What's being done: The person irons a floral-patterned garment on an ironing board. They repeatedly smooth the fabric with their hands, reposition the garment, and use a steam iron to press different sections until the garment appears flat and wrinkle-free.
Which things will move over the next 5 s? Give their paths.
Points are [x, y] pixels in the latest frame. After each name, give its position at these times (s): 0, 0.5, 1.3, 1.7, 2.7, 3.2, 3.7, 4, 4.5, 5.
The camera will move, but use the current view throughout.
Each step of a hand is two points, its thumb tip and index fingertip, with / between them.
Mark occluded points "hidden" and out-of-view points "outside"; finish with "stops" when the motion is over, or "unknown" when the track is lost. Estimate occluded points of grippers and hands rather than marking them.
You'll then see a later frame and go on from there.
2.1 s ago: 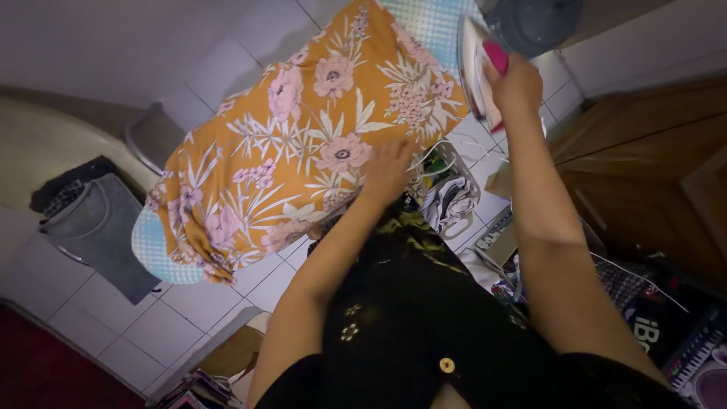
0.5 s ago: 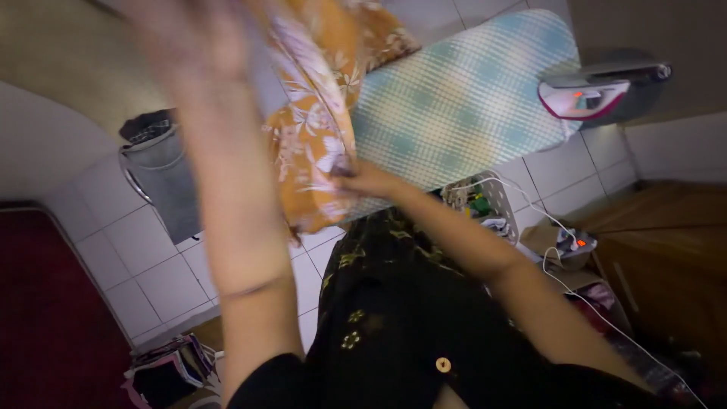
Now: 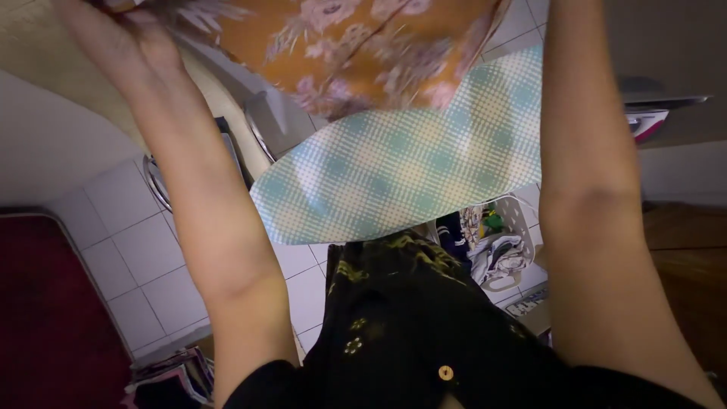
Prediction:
orange floral garment: [352, 51] [399, 104] [380, 103] [383, 85] [398, 153] [404, 155] [402, 162] [411, 158] [420, 154] [424, 152]
white and pink steam iron: [650, 118] [650, 118] [650, 118] [650, 118] [587, 116] [379, 210] [449, 164] [333, 227] [352, 158] [367, 134]
left hand: outside/[86, 2] [253, 195]/[225, 173] [221, 147]/[224, 138] [201, 166]/[201, 154] [285, 224]/[276, 227] [300, 231]/[291, 232] [301, 234]/[295, 237] [263, 219]/[264, 217] [318, 229]/[309, 230] [309, 203]/[294, 196]

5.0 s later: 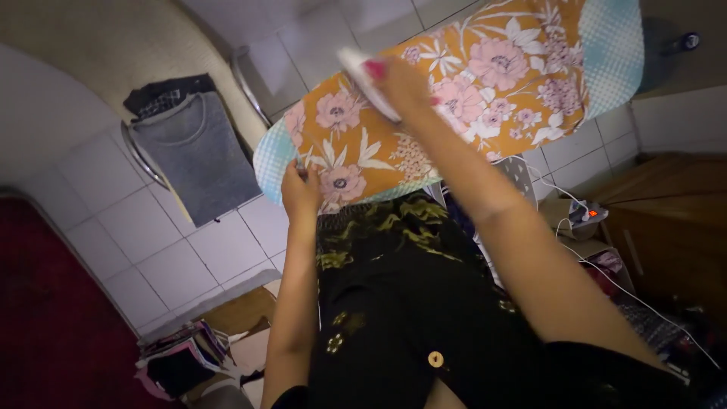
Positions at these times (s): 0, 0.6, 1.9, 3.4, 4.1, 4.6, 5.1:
orange floral garment: [443, 102] [424, 98] [360, 122] [351, 69] [402, 95] [404, 105] [390, 118]
white and pink steam iron: [375, 84] [433, 134] [423, 128] [604, 23] [604, 23] [604, 23] [500, 60]
left hand: [315, 169]/[298, 162] [318, 143]/[319, 142] [315, 197]/[313, 193] [285, 119]/[265, 96] [310, 180]/[306, 179] [306, 187]/[299, 187] [299, 185]/[292, 179]
right hand: [374, 76]/[379, 66] [425, 139]/[438, 132] [418, 126]/[431, 120] outside [557, 118]/[557, 100] [580, 80]/[605, 59] [493, 79]/[506, 67]

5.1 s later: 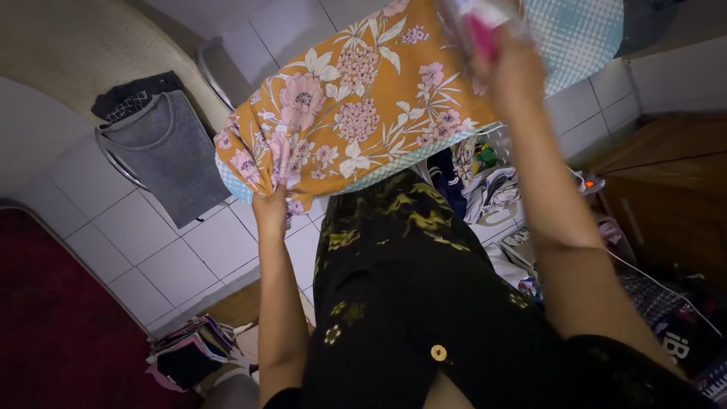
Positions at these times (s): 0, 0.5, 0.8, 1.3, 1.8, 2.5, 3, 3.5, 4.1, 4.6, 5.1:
orange floral garment: [369, 102] [370, 94] [368, 95] [373, 84] [383, 75] [368, 80] [371, 78] [372, 81] [404, 90] [385, 118] [376, 89]
white and pink steam iron: [477, 32] [434, 77] [504, 59] [386, 38] [326, 68] [521, 24] outside outside outside outside outside
left hand: [283, 179]/[275, 174] [288, 171]/[282, 169] [287, 171]/[281, 167] [291, 169]/[286, 167] [295, 146]/[282, 145] [272, 129]/[272, 122] [295, 129]/[293, 123] [288, 136]/[297, 135] [289, 206]/[281, 180] [330, 204]/[323, 199] [311, 173]/[267, 173]
right hand: [474, 52]/[487, 39] [452, 74]/[457, 74] [503, 40]/[519, 50] [398, 39]/[407, 42] [330, 80]/[342, 70] [526, 15]/[544, 20] outside [497, 56]/[520, 49] [636, 62]/[629, 74] [575, 84]/[582, 87] outside

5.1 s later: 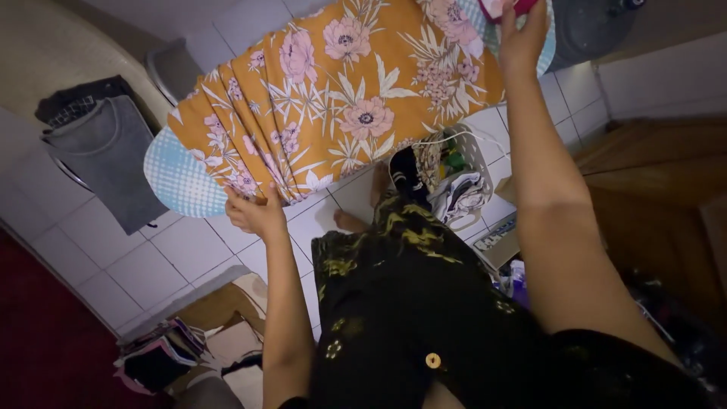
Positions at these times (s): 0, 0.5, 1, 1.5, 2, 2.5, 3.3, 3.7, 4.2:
orange floral garment: [338, 100] [334, 94] [332, 104] [332, 103] [334, 114] [347, 130] [373, 117] [392, 114] [349, 121]
white and pink steam iron: [505, 8] [368, 155] [432, 102] [450, 8] [437, 109] [331, 195] [346, 130] [435, 132] [512, 88]
left hand: [274, 187]/[227, 189] [269, 183]/[229, 176] [269, 188]/[229, 180] [271, 190]/[232, 180] [266, 194]/[232, 185] [252, 194]/[245, 186] [237, 157]/[208, 154] [344, 139]/[321, 122] [333, 119]/[328, 118]
right hand: [507, 7]/outside [369, 158]/[384, 151] [431, 99]/[439, 86] outside [442, 102]/[456, 111] [337, 194]/[354, 184] [350, 125]/[367, 117] [441, 130]/[459, 128] [518, 78]/[534, 89]

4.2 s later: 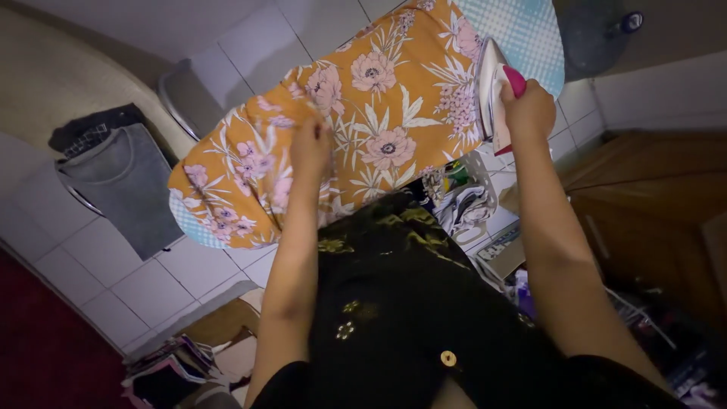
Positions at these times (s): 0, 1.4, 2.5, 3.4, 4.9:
orange floral garment: [341, 125] [329, 137] [355, 141] stops
white and pink steam iron: [499, 94] [379, 78] [281, 198] [293, 203] [342, 190]
left hand: [328, 127]/[323, 126] [199, 156]/[203, 158] [209, 237]/[202, 228] [234, 214]/[219, 206] [199, 193]/[201, 186]
right hand: [504, 86]/[521, 96] [370, 72]/[387, 64] [279, 206]/[294, 191] [286, 208]/[301, 194] [344, 196]/[361, 188]

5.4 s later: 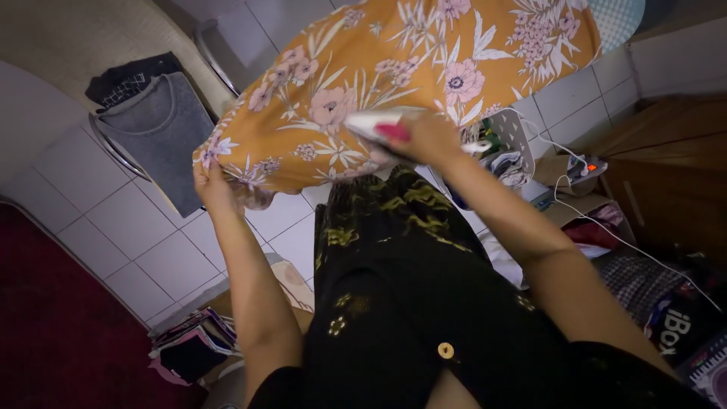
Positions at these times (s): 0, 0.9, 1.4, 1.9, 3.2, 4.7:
orange floral garment: [398, 82] [390, 39] [407, 27] [401, 52] [427, 55] [414, 54]
white and pink steam iron: [389, 133] outside outside outside outside [437, 99]
left hand: [219, 159]/[217, 149] [302, 103]/[307, 102] [319, 112]/[316, 116] [341, 77]/[331, 80] [330, 170]/[324, 166] [400, 155]/[399, 152]
right hand: [387, 141]/[402, 129] outside outside [484, 14]/outside outside [443, 100]/[452, 81]

